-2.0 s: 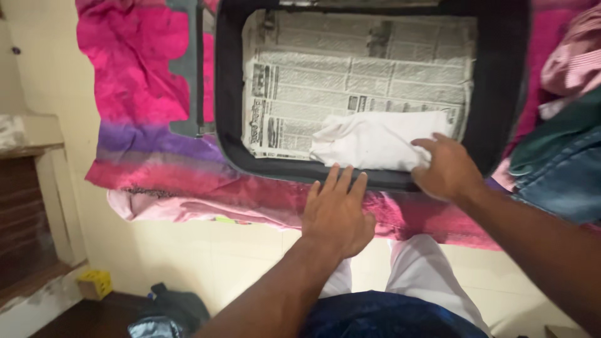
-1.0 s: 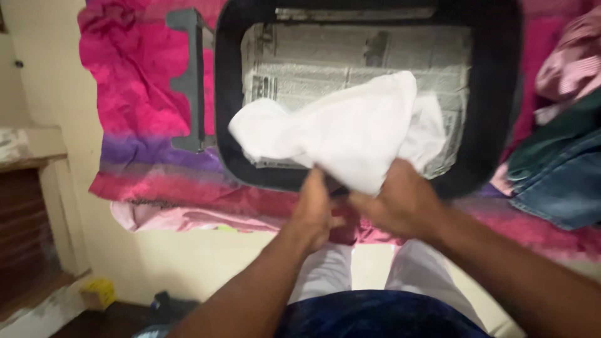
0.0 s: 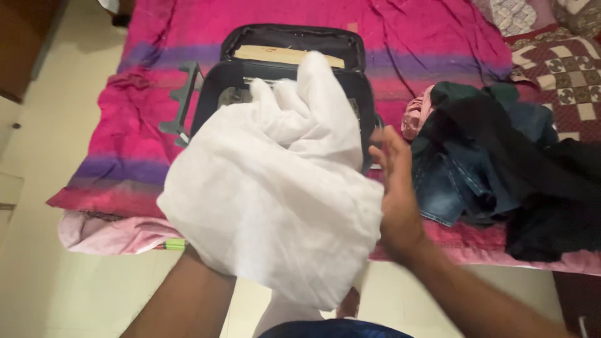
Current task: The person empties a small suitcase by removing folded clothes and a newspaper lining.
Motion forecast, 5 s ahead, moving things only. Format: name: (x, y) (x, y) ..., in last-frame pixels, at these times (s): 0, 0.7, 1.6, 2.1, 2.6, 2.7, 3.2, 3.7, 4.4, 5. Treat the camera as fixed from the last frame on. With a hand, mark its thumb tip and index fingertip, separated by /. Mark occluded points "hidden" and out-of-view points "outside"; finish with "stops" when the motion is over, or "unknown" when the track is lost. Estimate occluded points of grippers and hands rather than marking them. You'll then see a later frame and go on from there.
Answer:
white embroidered shirt: (277, 188) (283, 259) outside outside outside outside outside outside outside outside
left hand: (237, 127)/(274, 114) (155, 264)/(183, 233) (324, 334)/(342, 293) outside outside outside outside outside outside/(307, 325) outside
right hand: (337, 199)/(374, 129) (454, 226)/(441, 226) outside outside outside outside outside outside outside outside

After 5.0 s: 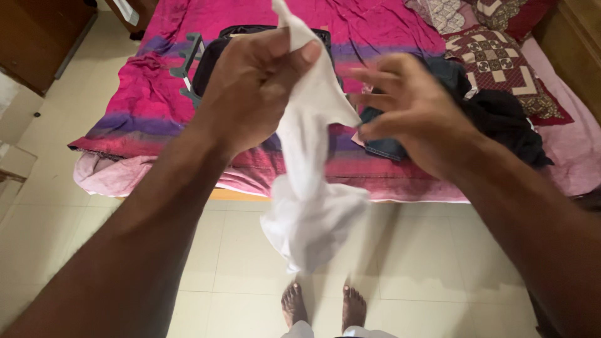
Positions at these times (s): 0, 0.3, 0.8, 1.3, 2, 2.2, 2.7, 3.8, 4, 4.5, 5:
white embroidered shirt: (308, 160) (308, 154) (342, 137) (298, 134) (227, 141) (271, 196) (301, 217) (323, 172) (314, 144) (316, 173) (305, 171)
left hand: (316, 49)/(316, 72) (334, 119)/(331, 99) (306, 157)/(298, 162) outside/(306, 42) outside/(85, 10) (201, 134)/(181, 138) (303, 168)/(309, 166) (245, 160)/(253, 137) (197, 91)/(203, 86) (223, 108)/(224, 101) (228, 110)/(223, 115)
right hand: (366, 127)/(356, 79) (350, 52)/(332, 76) outside (370, 159)/(336, 197) (309, 230)/(300, 221) (322, 182)/(319, 174) (317, 178)/(309, 149) (387, 107)/(377, 115) (406, 72)/(411, 71) (417, 115)/(412, 107) (400, 115)/(399, 126)

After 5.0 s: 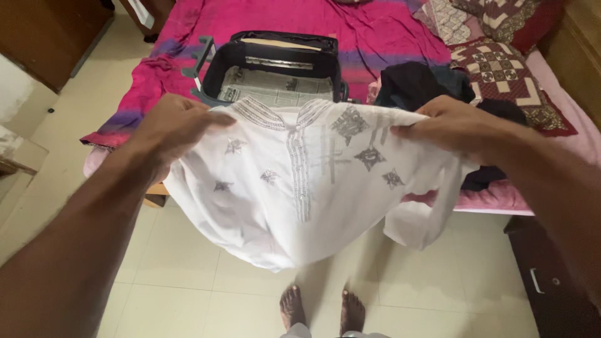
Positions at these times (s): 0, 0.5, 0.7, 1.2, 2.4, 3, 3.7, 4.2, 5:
white embroidered shirt: (305, 178) (299, 167) (304, 126) (303, 180) (438, 140) (400, 156) stops
small dark suitcase: (272, 75) (272, 75) (272, 75) (272, 75) (272, 75) (272, 75) (272, 75) (272, 75) (285, 136)
left hand: (229, 119)/(224, 123) (295, 49)/(314, 62) (300, 27)/(328, 41) (230, 73)/(211, 98) (425, 122)/(406, 74) (349, 119)/(335, 89) (276, 133)/(273, 111) (258, 162)/(264, 147) (258, 183)/(255, 189)
right hand: (400, 127)/(399, 137) (331, 144)/(303, 125) (341, 133)/(343, 68) (343, 195)/(314, 175) (450, 95)/(444, 92) (387, 135)/(386, 112) (307, 144)/(307, 124) (299, 167)/(301, 147) (307, 193)/(304, 191)

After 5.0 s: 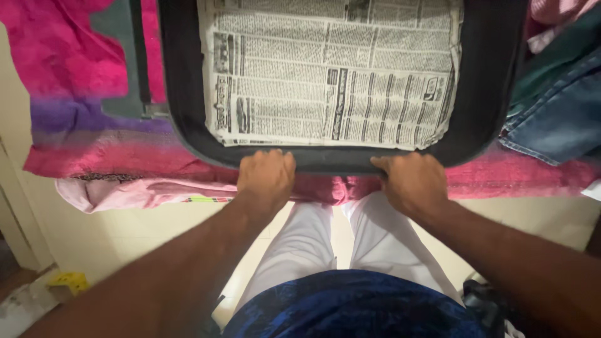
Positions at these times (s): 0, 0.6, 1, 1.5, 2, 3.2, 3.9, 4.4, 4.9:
newspaper sheet: (329, 66) (329, 66) (329, 66) (329, 66) (329, 66) (327, 57) (303, 50) (319, 38) (370, 48)
small dark suitcase: (336, 66) (332, 64) (342, 54) (328, 60) stops
left hand: (289, 165)/(284, 169) (293, 189)/(293, 168) (325, 189)/(308, 155) (320, 107)/(310, 62) (295, 100)/(277, 58) (269, 143)/(255, 131) (305, 145)/(283, 106) (326, 121)/(343, 84) (377, 183)/(401, 150)
right hand: (384, 176)/(374, 162) (392, 176)/(381, 168) (392, 190)/(389, 162) (399, 122)/(399, 68) (394, 112)/(410, 68) (404, 102)/(411, 108) (380, 91)/(376, 100) (379, 66)/(375, 92) (473, 132)/(459, 99)

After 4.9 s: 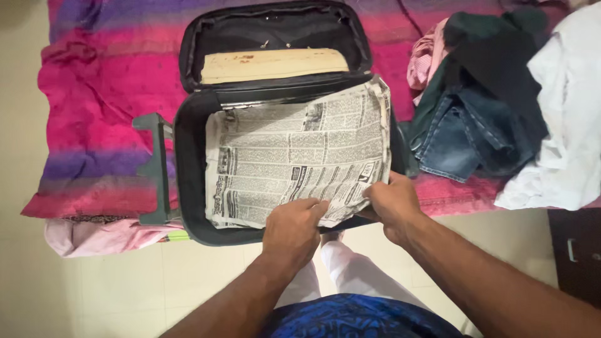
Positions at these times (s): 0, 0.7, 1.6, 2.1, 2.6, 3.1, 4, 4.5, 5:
newspaper sheet: (300, 155) (346, 182) outside outside (242, 324) outside outside outside outside
left hand: (316, 223)/(327, 203) (250, 214)/(257, 197) outside outside outside outside outside outside outside
right hand: (364, 191)/(358, 173) (422, 214)/(413, 184) outside/(444, 298) (306, 319)/(284, 304) (306, 277)/(300, 276) (310, 328)/(303, 314) outside outside outside

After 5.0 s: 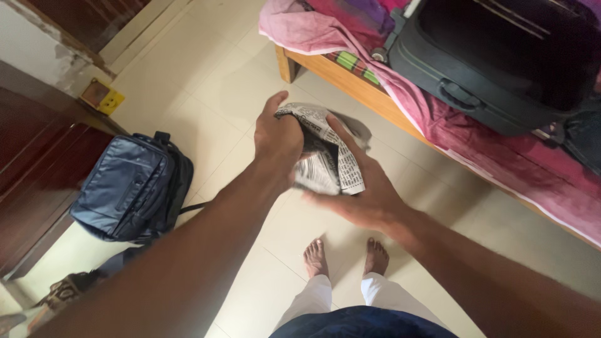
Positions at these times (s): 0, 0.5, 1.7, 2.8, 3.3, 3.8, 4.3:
newspaper sheet: (321, 150) (294, 146) (307, 185) (285, 166) stops
left hand: (288, 124)/(288, 92) (279, 159)/(257, 170) (315, 215)/(287, 191) (315, 225)/(285, 192) (338, 201)/(315, 156) (435, 143)/(441, 85) (509, 92)/(526, 44)
right hand: (314, 195)/(328, 115) (327, 184)/(291, 153) (333, 213)/(310, 191) (331, 213)/(312, 186) (366, 201)/(353, 154) (474, 157)/(489, 108) (529, 117)/(553, 71)

